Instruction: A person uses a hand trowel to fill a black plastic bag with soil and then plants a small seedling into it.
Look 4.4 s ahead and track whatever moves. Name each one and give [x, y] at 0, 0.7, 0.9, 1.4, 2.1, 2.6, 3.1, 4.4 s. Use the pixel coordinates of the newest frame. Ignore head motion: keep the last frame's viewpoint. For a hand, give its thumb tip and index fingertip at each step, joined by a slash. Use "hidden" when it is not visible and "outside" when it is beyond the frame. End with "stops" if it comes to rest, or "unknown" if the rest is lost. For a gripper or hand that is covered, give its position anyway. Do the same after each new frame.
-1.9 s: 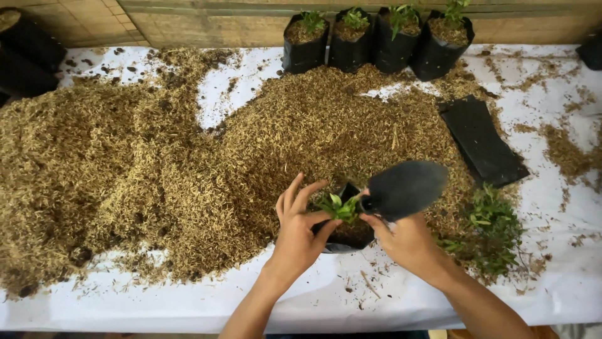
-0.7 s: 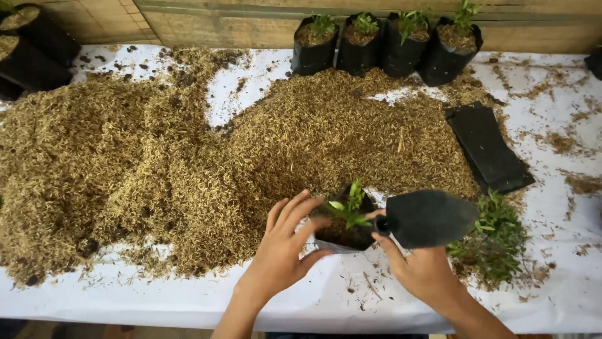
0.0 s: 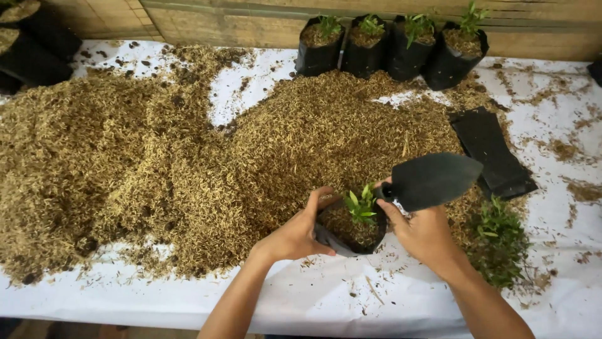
black hand trowel: [425, 183] [397, 167] [397, 164] [391, 172] [410, 182] [421, 207] [395, 230] [400, 241]
black plastic bag with seedling: [351, 226] [352, 226] [351, 227] [347, 226] [343, 221] [338, 220] [336, 222] [338, 276]
left hand: [338, 258]/[337, 191] [354, 266]/[332, 199] [333, 265]/[341, 196] [355, 267]/[312, 206] [355, 257]/[314, 202] [329, 256]/[320, 187] [330, 257]/[321, 191] [295, 278]/[320, 237]
right hand: [379, 200]/[379, 187] [360, 196]/[356, 178] [361, 193]/[357, 175] [362, 206]/[356, 196] [371, 202]/[365, 186] [372, 231]/[372, 213] [356, 247]/[349, 227] [432, 248]/[422, 246]

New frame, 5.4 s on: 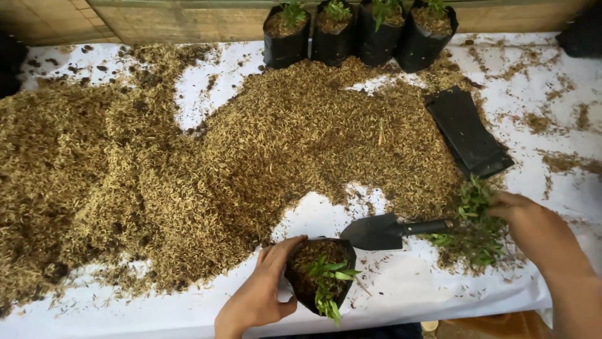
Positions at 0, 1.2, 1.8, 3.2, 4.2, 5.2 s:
black hand trowel: [388, 232] [338, 180] [390, 204] [365, 203] stops
black plastic bag with seedling: [320, 275] [322, 249] [327, 249] [325, 250] [322, 250] [325, 255]
left hand: [294, 299]/[305, 236] [323, 292]/[292, 219] [332, 273]/[329, 246] [330, 291]/[312, 244] [331, 288]/[309, 240] [324, 291]/[315, 291]
right hand: [531, 230]/[491, 216] [368, 190]/[353, 180] [427, 209]/[410, 190] [365, 267]/[342, 247] [339, 250]/[326, 238] [391, 227]/[387, 202]

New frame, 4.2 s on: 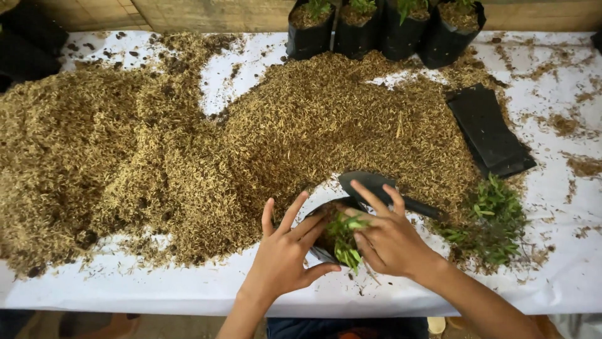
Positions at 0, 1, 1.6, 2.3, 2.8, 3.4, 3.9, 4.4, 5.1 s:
black hand trowel: [382, 192] [379, 195] [406, 195] [372, 168] [384, 188] [380, 180] [378, 181] [377, 180] [396, 169]
black plastic bag with seedling: [336, 234] [340, 238] [337, 238] [337, 232] [338, 223] stops
left hand: [343, 270]/[324, 224] [336, 272]/[328, 272] [342, 275]/[318, 207] [342, 268]/[309, 212] [344, 259]/[311, 201] [351, 268]/[332, 226] [352, 265]/[329, 219] [341, 227]/[342, 218] [328, 224]/[330, 221]
right hand: [353, 233]/[341, 224] [405, 217]/[402, 194] [457, 224]/[444, 197] [397, 179]/[393, 164] [432, 200]/[417, 180] [406, 200]/[410, 191] [368, 243]/[352, 222] [399, 204]/[400, 183] [355, 203]/[349, 188]

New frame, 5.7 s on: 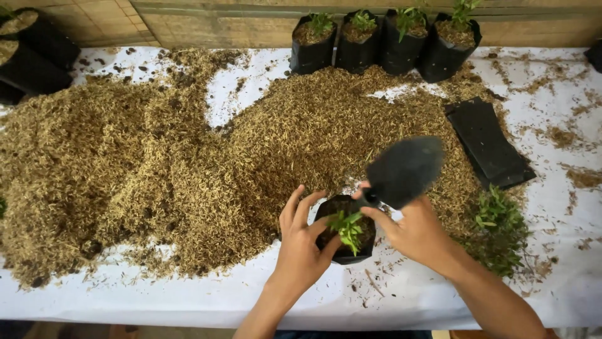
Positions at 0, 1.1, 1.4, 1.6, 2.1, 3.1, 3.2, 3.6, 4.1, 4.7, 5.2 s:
black hand trowel: [399, 175] [394, 185] [383, 171] [371, 167] [415, 179] [397, 227] [393, 218] [365, 218] [385, 237] [414, 188] [374, 162]
black plastic bag with seedling: [345, 231] [345, 231] [343, 232] [342, 233] [343, 230] [340, 231] [337, 231] [328, 234] [334, 234] [341, 232] [342, 229]
left hand: [342, 235]/[341, 221] [341, 229]/[340, 227] [350, 257]/[335, 214] [350, 280]/[315, 203] [349, 269]/[312, 202] [346, 272]/[330, 229] [343, 267]/[330, 244] [335, 260]/[331, 255] [342, 284]/[313, 210] [347, 271]/[318, 210] [326, 264]/[316, 187]
right hand: [362, 211]/[355, 194] [361, 220]/[360, 197] [349, 206]/[345, 184] [343, 205]/[338, 182] [375, 213]/[373, 188] [356, 248]/[354, 223] [356, 244]/[355, 219] [335, 241]/[331, 221] [351, 261]/[349, 236] [368, 216]/[366, 196] [346, 199]/[338, 182]

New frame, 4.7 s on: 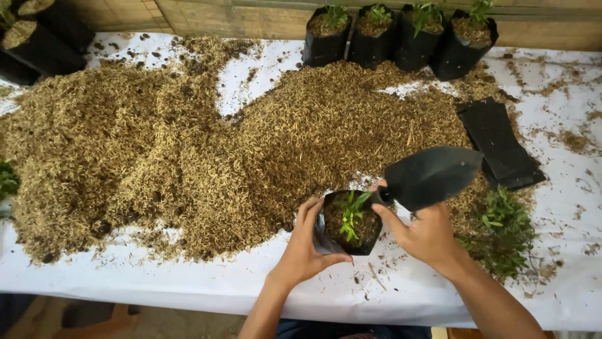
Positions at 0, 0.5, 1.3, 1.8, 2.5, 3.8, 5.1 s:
black hand trowel: [424, 180] [385, 154] [382, 162] [397, 168] [388, 211] [441, 204] [442, 198]
black plastic bag with seedling: [348, 223] [349, 220] [350, 219] [343, 211] [347, 226] [354, 223] [358, 223]
left hand: [352, 261]/[325, 200] [331, 253]/[325, 177] [345, 253]/[316, 193] [353, 245]/[313, 193] [355, 266]/[340, 198] [356, 259]/[332, 200] [358, 264]/[325, 191]
right hand: [376, 207]/[376, 187] [355, 190]/[347, 173] [365, 203]/[352, 182] [366, 205]/[362, 182] [358, 237]/[354, 215] [395, 229]/[393, 208] [393, 222]/[393, 198]

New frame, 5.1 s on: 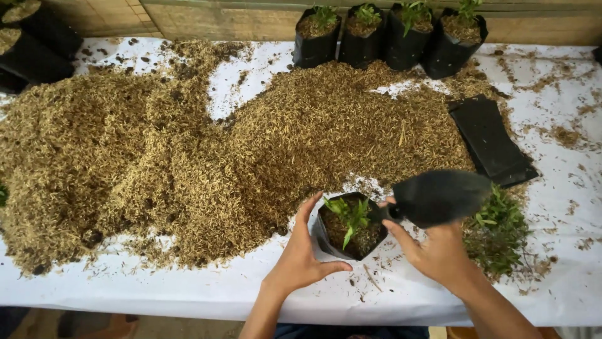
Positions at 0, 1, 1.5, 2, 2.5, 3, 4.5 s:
black hand trowel: [433, 200] [394, 178] [406, 182] [404, 196] [383, 170] [396, 184] [381, 189]
black plastic bag with seedling: [350, 227] [347, 227] [338, 227] [328, 225] [328, 225] [330, 225] [339, 220]
left hand: [351, 268]/[316, 195] [353, 264]/[328, 204] [343, 264]/[314, 207] [334, 261]/[303, 208] [334, 260]/[299, 208] [337, 259]/[301, 208] [350, 256]/[313, 193]
right hand: [385, 224]/[385, 200] [363, 210]/[360, 196] [429, 214]/[425, 189] [422, 223]/[422, 206] [413, 204]/[403, 171] [414, 203]/[420, 180] [408, 219]/[408, 191]

